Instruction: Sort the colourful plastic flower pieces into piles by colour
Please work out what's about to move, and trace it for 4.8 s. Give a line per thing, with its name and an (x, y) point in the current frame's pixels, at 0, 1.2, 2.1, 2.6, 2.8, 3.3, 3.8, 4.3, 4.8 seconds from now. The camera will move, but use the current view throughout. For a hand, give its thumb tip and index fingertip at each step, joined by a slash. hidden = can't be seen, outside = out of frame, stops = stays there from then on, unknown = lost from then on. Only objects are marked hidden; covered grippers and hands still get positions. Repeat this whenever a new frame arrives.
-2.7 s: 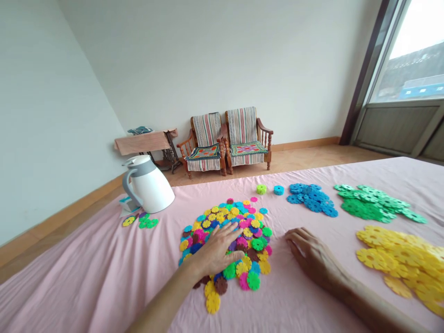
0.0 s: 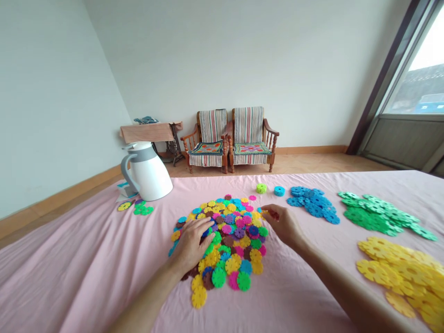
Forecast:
yellow plastic flower piece: (262, 211) hidden (289, 221) stops
green plastic flower piece: (263, 231) (263, 231) (263, 230) (264, 219) (260, 208) (248, 219) (243, 198) (241, 223) (249, 220)
left hand: (214, 232)/(218, 222) (213, 233)/(217, 223) (213, 233)/(217, 223) (232, 212)/(234, 206) (232, 200)/(236, 198) (239, 215)/(242, 215) (216, 205)/(218, 201) (223, 226)/(226, 224) (250, 221)/(251, 222)
right hand: (262, 213)/(259, 212) (267, 230)/(263, 226) (268, 235)/(266, 228) (266, 221)/(269, 224) (262, 209)/(261, 211) (250, 219)/(248, 221) (240, 199)/(240, 194) (243, 223)/(240, 226) (253, 222)/(253, 218)

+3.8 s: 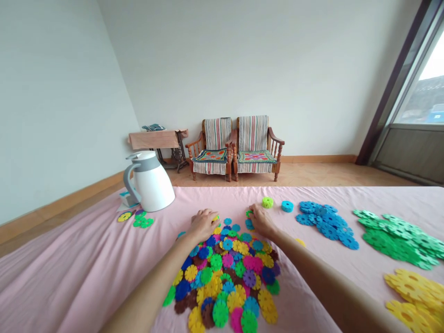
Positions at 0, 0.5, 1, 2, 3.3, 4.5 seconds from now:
green plastic flower piece: (249, 213) (247, 244) (256, 241) (256, 223) stops
left hand: (220, 220)/(221, 215) (227, 245)/(230, 243) (257, 242)/(258, 243) (228, 217)/(232, 216) (224, 215)/(226, 211) (224, 216)/(227, 213)
right hand: (245, 213)/(245, 208) (249, 243)/(245, 247) (261, 243)/(260, 239) (303, 247)/(294, 239) (287, 265)/(281, 270) (287, 264)/(281, 271)

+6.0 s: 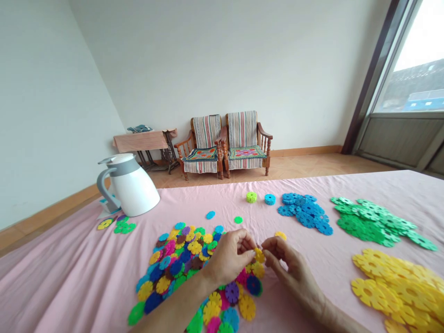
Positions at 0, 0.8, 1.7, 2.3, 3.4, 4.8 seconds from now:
yellow plastic flower piece: (259, 254) (292, 240) stops
left hand: (255, 254)/(257, 253) (221, 239)/(229, 237) (234, 215)/(235, 215) (212, 238)/(217, 232) (228, 222)/(232, 221) (209, 222)/(214, 221)
right hand: (264, 252)/(262, 256) (271, 254)/(267, 261) (266, 257)/(264, 267) (266, 257)/(264, 267) (266, 257)/(264, 267) (261, 266)/(253, 249)

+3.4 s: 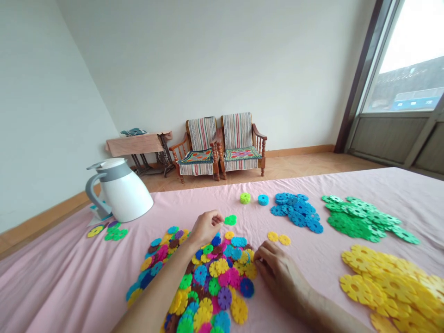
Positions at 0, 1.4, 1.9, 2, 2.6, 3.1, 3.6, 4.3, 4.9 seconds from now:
yellow plastic flower piece: hidden hidden (256, 261) (256, 261) (257, 266) (261, 269) (296, 241) (300, 243) (300, 243)
yellow plastic flower piece: hidden hidden hidden hidden hidden hidden hidden (257, 270) (284, 230)
left hand: (222, 224)/(226, 223) (203, 224)/(208, 223) (199, 242)/(204, 243) (201, 244)/(206, 245) stops
right hand: (259, 258)/(257, 269) (255, 267)/(247, 250) (256, 262)/(257, 262) (258, 259)/(259, 262) (259, 255)/(256, 262) (263, 270)/(264, 269) (286, 232)/(283, 232) (268, 267)/(265, 272) (256, 255)/(247, 246)

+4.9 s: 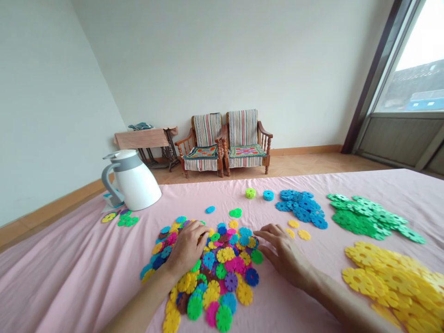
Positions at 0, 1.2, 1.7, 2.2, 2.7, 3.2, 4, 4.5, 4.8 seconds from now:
yellow plastic flower piece: hidden hidden hidden hidden hidden hidden (226, 250) (233, 254) (241, 264)
left hand: (208, 232)/(213, 234) (208, 232)/(213, 234) (208, 232)/(214, 234) (208, 232)/(213, 234) (208, 233)/(213, 234) (208, 233)/(213, 235) (226, 259)/(234, 249) (228, 254)/(240, 250) (222, 245)/(228, 237)
right hand: (260, 245)/(252, 236) (286, 223)/(283, 220) (249, 264)/(239, 257) (285, 225)/(279, 222) (256, 270)/(253, 269) (261, 285)/(256, 278) (254, 264)/(260, 274) (255, 262)/(258, 271) (252, 262)/(248, 260)

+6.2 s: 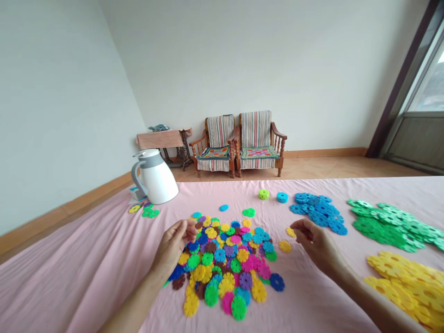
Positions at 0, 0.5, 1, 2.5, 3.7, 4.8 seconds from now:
yellow plastic flower piece: (285, 246) (290, 249) (296, 249) (316, 235) stops
left hand: (189, 222)/(195, 224) (199, 232)/(199, 235) (208, 241)/(210, 240) (246, 225)/(249, 231) (258, 225)/(265, 229) (268, 237)/(270, 234)
right hand: (295, 231)/(292, 231) (286, 250)/(286, 250) (295, 244)/(292, 243) (293, 254)/(288, 258) stops

